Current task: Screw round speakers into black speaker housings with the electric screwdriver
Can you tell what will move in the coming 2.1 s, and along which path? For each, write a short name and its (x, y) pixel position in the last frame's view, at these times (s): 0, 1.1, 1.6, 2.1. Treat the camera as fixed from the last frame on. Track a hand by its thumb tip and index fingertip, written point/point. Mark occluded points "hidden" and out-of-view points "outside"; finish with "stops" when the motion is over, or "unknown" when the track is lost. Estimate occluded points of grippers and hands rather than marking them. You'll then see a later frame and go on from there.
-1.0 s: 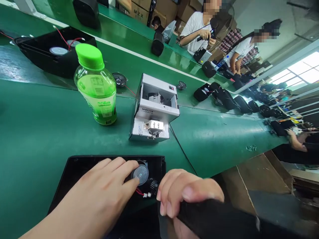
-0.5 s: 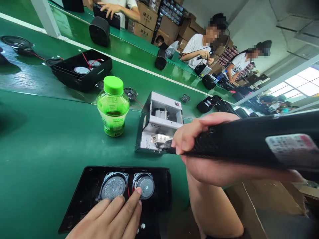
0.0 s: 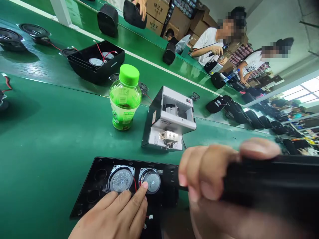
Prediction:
black electric screwdriver: (264, 183) hidden (194, 218) (211, 166)
left hand: (138, 207)/(143, 200) (139, 204)/(147, 194) unknown

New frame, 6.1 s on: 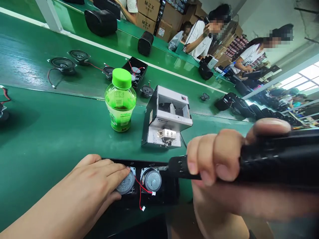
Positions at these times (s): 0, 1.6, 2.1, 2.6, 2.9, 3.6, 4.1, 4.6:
black electric screwdriver: (264, 159) (267, 165) (274, 118) hidden (197, 230) hidden hidden hidden
black housing with two speakers: (135, 183) (135, 182) (134, 182) (133, 184) (134, 186) (134, 186) (134, 186) (128, 185)
left hand: (115, 184)/(129, 179) (116, 185)/(125, 184) (119, 183)/(128, 177) (116, 184)/(126, 183) (118, 187)/(126, 186) (123, 185)/(124, 189) (121, 187)/(125, 187) (98, 198)/(100, 157)

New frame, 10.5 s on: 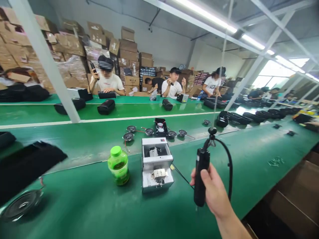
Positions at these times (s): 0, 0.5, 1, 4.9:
black electric screwdriver: (201, 176) (171, 165) stops
wired pair of round speakers: (177, 134) (177, 134) (177, 134) outside
right hand: (200, 166)/(196, 169) (204, 190)/(207, 171) (175, 136)/(175, 132) outside

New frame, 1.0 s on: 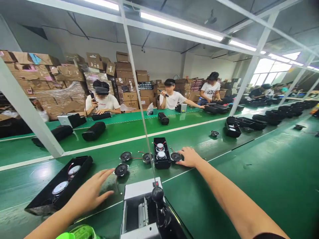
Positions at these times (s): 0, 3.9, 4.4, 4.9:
round speaker with wire: (121, 170) (121, 170) (121, 170) outside

